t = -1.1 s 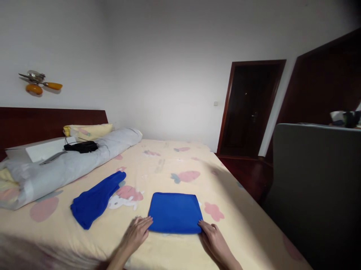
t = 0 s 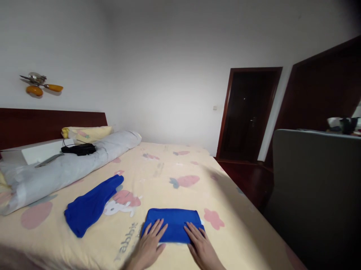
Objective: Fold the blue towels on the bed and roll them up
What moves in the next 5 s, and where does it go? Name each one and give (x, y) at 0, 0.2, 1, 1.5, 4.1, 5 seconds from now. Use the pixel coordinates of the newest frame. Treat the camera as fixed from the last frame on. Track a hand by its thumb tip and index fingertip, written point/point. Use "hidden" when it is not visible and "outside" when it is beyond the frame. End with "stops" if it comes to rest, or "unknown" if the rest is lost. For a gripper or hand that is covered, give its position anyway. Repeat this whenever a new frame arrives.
blue towel: (173, 226) (174, 226) (173, 216) (173, 214) (255, 228) (255, 228)
blue towel: (91, 205) (91, 205) (91, 205) (91, 205) (95, 199) (126, 210)
left hand: (161, 244)/(168, 224) (147, 240)/(155, 223) (160, 213)/(165, 203) (152, 223)/(155, 207) (87, 219)/(88, 219) (156, 199)/(158, 204)
right hand: (189, 244)/(184, 227) (203, 243)/(196, 227) (184, 214)/(182, 206) (192, 222)/(192, 209) unknown

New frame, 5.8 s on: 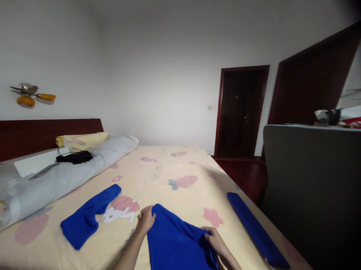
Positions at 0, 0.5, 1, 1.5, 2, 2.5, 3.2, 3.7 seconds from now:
blue towel: (176, 241) (179, 233) (190, 231) (185, 240) (175, 245) (176, 241) (183, 229) (179, 226)
left hand: (153, 213)/(154, 206) (157, 216)/(161, 215) (174, 231)/(175, 224) (143, 222)/(144, 228) (109, 241)/(110, 241) (157, 220)/(159, 209) (143, 209)/(147, 205) (131, 197)/(131, 199)
right hand: (206, 239)/(197, 235) (188, 214)/(187, 210) (182, 222)/(183, 226) (211, 229)/(209, 232) (246, 242)/(240, 239) (216, 228)/(210, 225) (228, 201)/(227, 202) (227, 197)/(228, 197)

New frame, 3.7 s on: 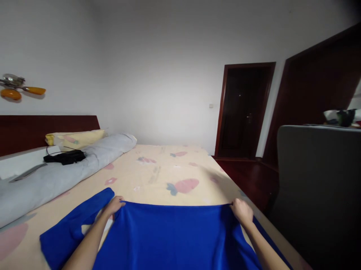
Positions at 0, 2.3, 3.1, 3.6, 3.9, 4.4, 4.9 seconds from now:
left hand: (125, 204)/(124, 205) (105, 247)/(110, 233) (145, 214)/(147, 203) (139, 210)/(136, 202) (128, 210)/(125, 202) (168, 234)/(168, 220) (116, 254)/(118, 235)
right hand: (232, 205)/(233, 205) (228, 258)/(226, 243) (195, 215)/(195, 206) (209, 213)/(211, 204) (215, 212)/(220, 203) (182, 234)/(183, 221) (221, 250)/(223, 233)

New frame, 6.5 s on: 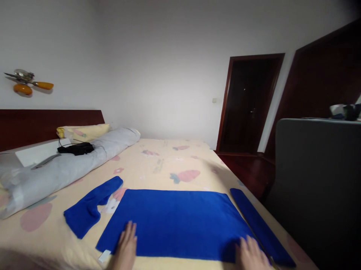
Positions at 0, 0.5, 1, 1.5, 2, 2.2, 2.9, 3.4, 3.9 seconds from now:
blue towel: (176, 223) (176, 221) (178, 218) (176, 221) (179, 212) (175, 208) (166, 192) (169, 189) (170, 166)
left hand: (133, 240)/(135, 227) (152, 201)/(152, 194) (141, 195)/(142, 189) (175, 193)/(175, 191) (170, 173)/(169, 176) (157, 157)/(155, 161) (137, 162)/(136, 159) (141, 158)/(138, 159) (146, 147)/(145, 148)
right hand: (235, 248)/(236, 240) (198, 202)/(200, 195) (211, 204)/(214, 196) unknown

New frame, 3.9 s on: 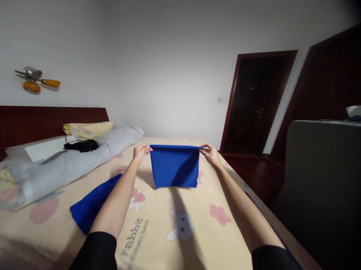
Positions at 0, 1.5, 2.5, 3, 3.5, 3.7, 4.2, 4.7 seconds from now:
blue towel: (175, 166) (176, 215) (177, 218) (176, 214) (176, 214) (176, 215) (177, 217) (176, 219)
left hand: (151, 146)/(149, 147) (172, 232)/(168, 217) (156, 218)/(158, 207) (169, 201)/(175, 190) (157, 189)/(153, 182) (169, 207)/(172, 192) (147, 251)/(157, 239) (140, 248)/(154, 239)
right hand: (198, 150)/(201, 149) (176, 235)/(178, 219) (197, 219)/(197, 208) (173, 201)/(170, 194) (191, 193)/(200, 188) (183, 208)/(185, 197) unknown

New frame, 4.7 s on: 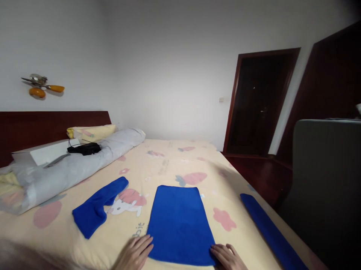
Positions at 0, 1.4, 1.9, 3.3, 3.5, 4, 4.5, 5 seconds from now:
blue towel: (179, 224) (179, 215) stops
left hand: (142, 254)/(156, 245) (164, 250)/(170, 230) (145, 240)/(155, 237) (149, 231)/(160, 222) (146, 233)/(158, 226) (152, 221)/(157, 208) (162, 231)/(166, 216) (146, 229)/(156, 222)
right hand: (216, 261)/(207, 251) (194, 253)/(188, 234) (209, 240)/(204, 236) (208, 235)/(200, 223) (212, 235)/(202, 227) (208, 223)/(203, 217) (197, 232)/(194, 218) (208, 231)/(201, 224)

